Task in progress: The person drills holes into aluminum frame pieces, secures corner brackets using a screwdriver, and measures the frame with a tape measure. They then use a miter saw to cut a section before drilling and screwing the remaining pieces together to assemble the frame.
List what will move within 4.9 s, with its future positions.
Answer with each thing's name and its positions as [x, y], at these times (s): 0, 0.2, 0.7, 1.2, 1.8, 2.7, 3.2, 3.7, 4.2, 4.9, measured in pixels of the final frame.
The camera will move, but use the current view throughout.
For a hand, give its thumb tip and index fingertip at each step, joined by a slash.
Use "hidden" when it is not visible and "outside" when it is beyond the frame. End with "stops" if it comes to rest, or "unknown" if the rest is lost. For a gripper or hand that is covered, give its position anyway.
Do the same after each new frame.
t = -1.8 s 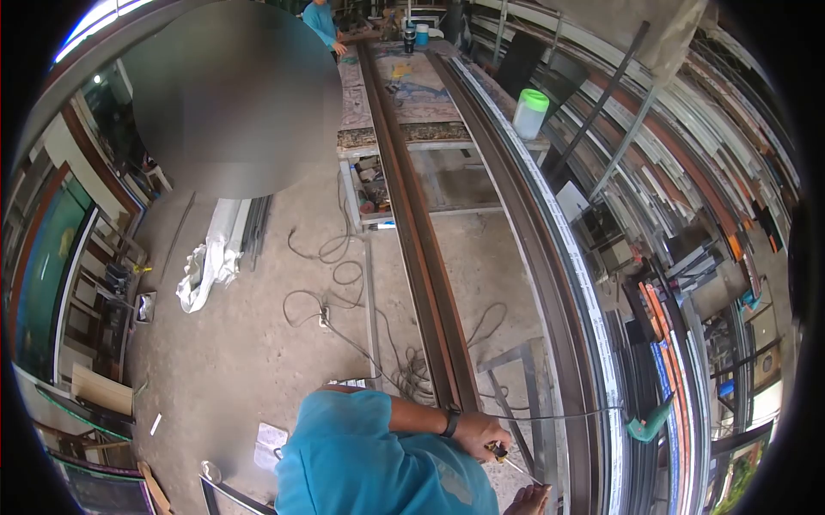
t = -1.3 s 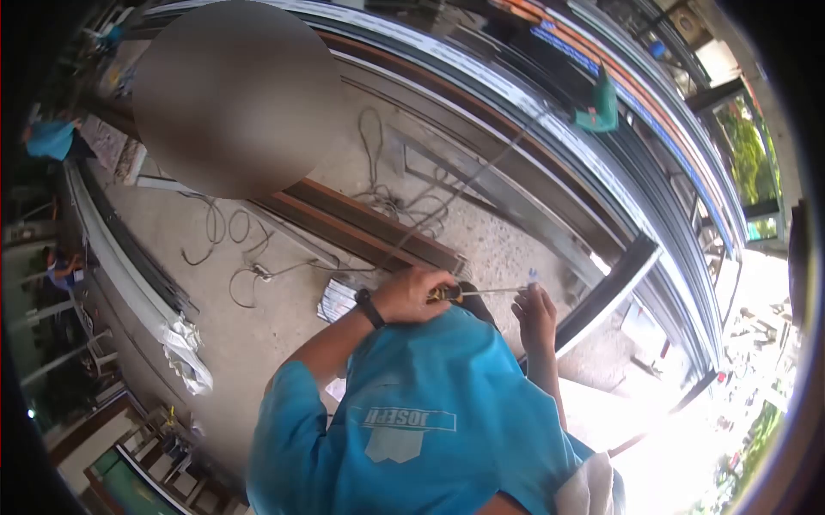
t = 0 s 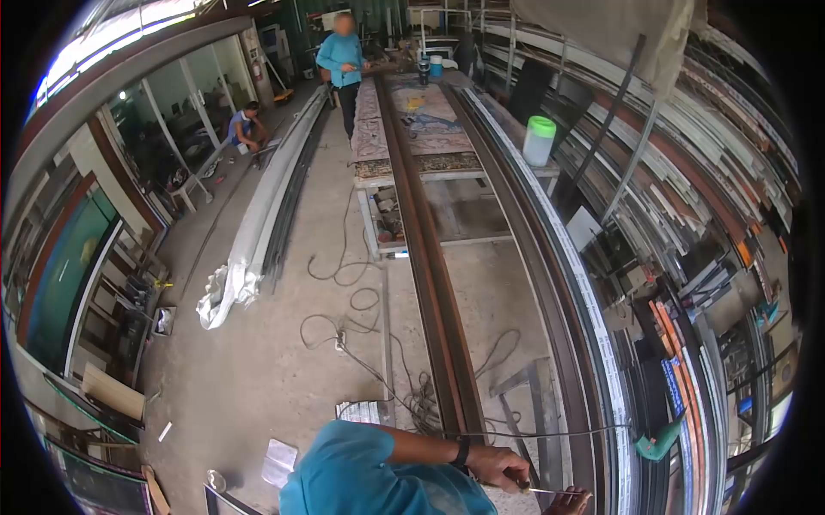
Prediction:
yellow and black screwdriver: [528, 488] [520, 495] hidden hidden [517, 513] outside [555, 490] [535, 461] [531, 452] [529, 457]
left hand: [514, 491]/[525, 477] [541, 469]/[571, 442] outside outside outside/[561, 511] outside [537, 498]/[543, 485] [518, 472]/[520, 456] [513, 463]/[517, 447] [512, 468]/[516, 453]
right hand: [591, 495]/[583, 488] [594, 487]/[586, 481] [591, 498]/[578, 497] [587, 514]/[574, 512] outside outside [612, 487]/[608, 479] [603, 449]/[595, 445] [600, 444]/[592, 438] [602, 444]/[596, 438]

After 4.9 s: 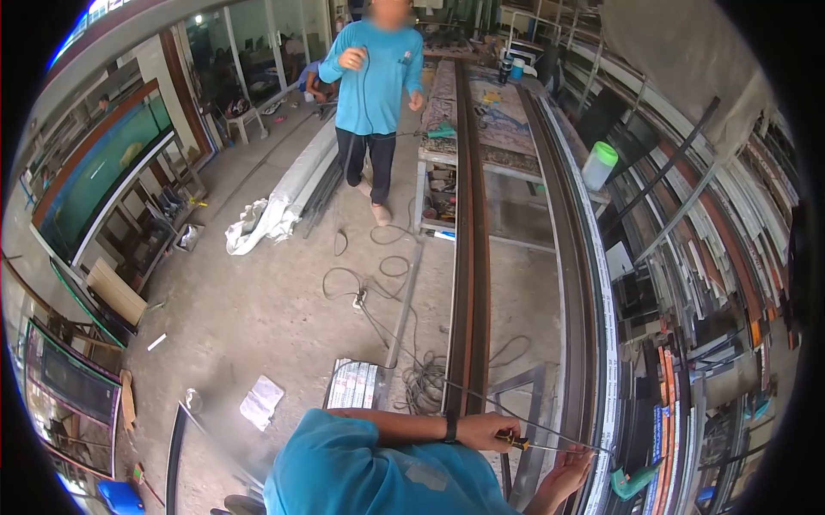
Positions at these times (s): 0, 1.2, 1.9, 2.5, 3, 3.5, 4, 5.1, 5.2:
yellow and black screwdriver: [526, 444] outside [577, 489] [580, 487] [579, 489] [579, 490] [581, 484] outside outside
left hand: [508, 450]/[515, 438] outside/[568, 514] [563, 495]/[567, 487] [567, 492]/[571, 485] [564, 494]/[570, 486] [566, 493]/[570, 486] [570, 486]/[581, 483] [594, 514]/outside [594, 514]/outside
right hand: [592, 454]/[587, 447] outside [629, 504]/[623, 497] [629, 501]/[624, 493] [625, 504]/[621, 495] [630, 502]/[625, 495] outside/[605, 509] outside outside

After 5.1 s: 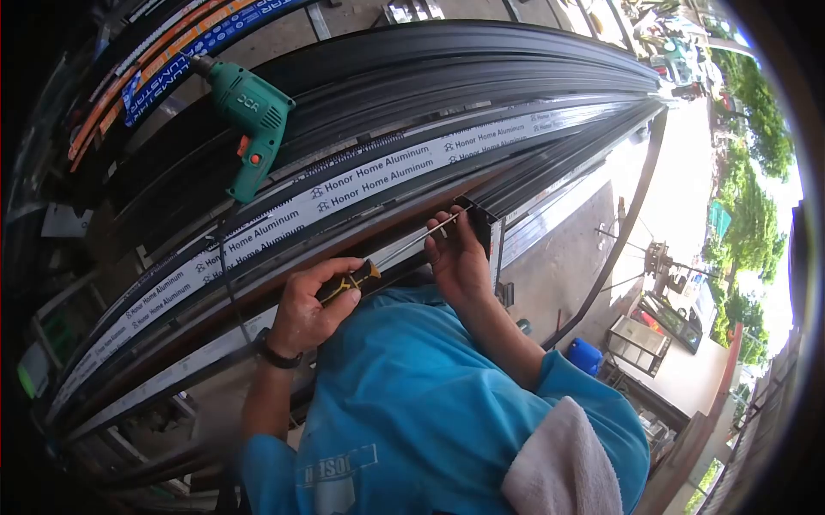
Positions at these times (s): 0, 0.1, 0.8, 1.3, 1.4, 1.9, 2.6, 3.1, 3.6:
yellow and black screwdriver: [379, 268] [378, 266] [376, 260] [376, 256] [377, 254] [385, 253] stops
left hand: [356, 291]/[359, 264] [356, 289]/[359, 263] [353, 277]/[353, 258] [348, 280]/[348, 262] [349, 274]/[355, 250] [358, 277]/[356, 246] [363, 271]/[371, 243] [360, 280]/[364, 256] [364, 278]/[366, 254]
right hand: [467, 215]/[453, 210] [467, 215]/[454, 209] [460, 214]/[453, 205] [458, 214]/[447, 204] [446, 249]/[432, 243] [547, 168]/[513, 160] [534, 173]/[513, 157] stops

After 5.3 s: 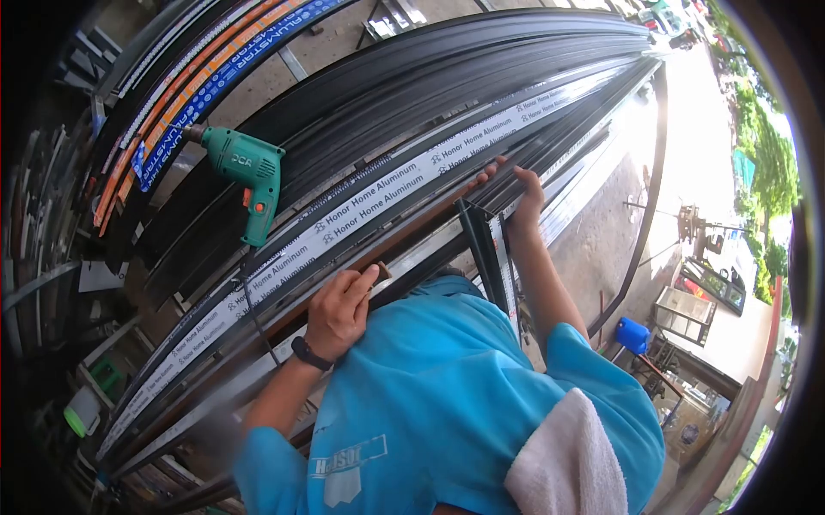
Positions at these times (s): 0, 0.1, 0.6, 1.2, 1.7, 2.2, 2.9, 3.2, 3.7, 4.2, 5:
black rectangular aluminum frame: [526, 167] [528, 168] [533, 168] [524, 169] [521, 171] [519, 170] [518, 167] [516, 167] [517, 168] [514, 167] [508, 155]
left hand: [374, 295]/[377, 268] [370, 290]/[373, 265] [369, 312]/[375, 287] [378, 306]/[376, 279] [373, 298]/[375, 273] [378, 301]/[375, 272] [375, 300]/[375, 276] [371, 294]/[378, 271] [377, 307]/[376, 277] [379, 293]/[380, 267] [369, 289]/[369, 263]

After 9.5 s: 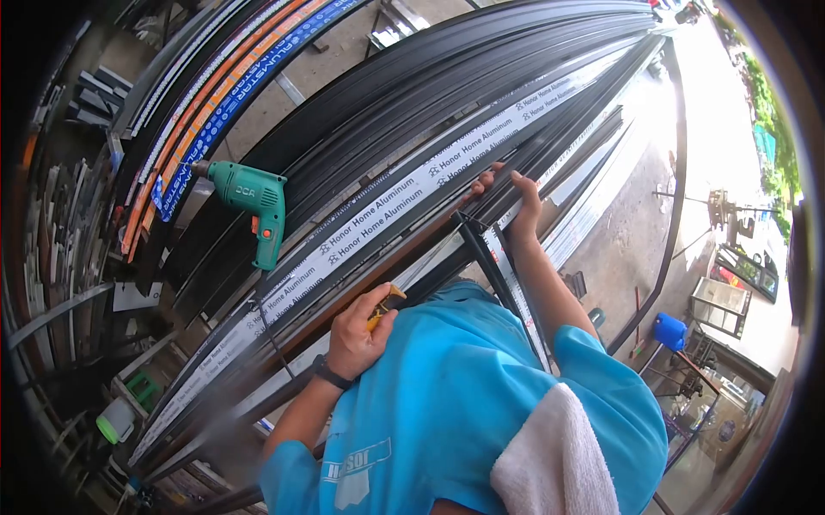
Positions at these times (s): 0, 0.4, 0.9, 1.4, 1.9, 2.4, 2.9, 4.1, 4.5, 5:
yellow and black screwdriver: [397, 292] [439, 201] [429, 198] [430, 201] [428, 207] [428, 198] [453, 243] [534, 408] [519, 431] [499, 453]
green corded drill: [250, 194] [250, 194] [250, 194] [250, 194] [250, 194] [250, 194] [250, 194] [339, 316] [621, 402] [613, 429]
black rectangular aluminum frame: [520, 173] [525, 177] [526, 176] [524, 177] [518, 178] [521, 178] [488, 300] stops
left hand: [394, 313]/[384, 281] [462, 244]/[448, 230] [470, 231]/[452, 227] [472, 233]/[457, 219] [472, 237]/[463, 211] [469, 226]/[462, 210] [470, 284]/[452, 239] [344, 345]/[330, 291] [570, 462]/[589, 406] [593, 456]/[597, 430]
right hand: [516, 176]/[497, 165] [512, 182]/[495, 169] [516, 182]/[498, 167] [522, 185]/[500, 162] [518, 181]/[494, 157] [517, 177]/[496, 154] [556, 248]/[554, 208] [533, 398]/[533, 400] [520, 425]/[520, 423] [498, 451]/[500, 449]

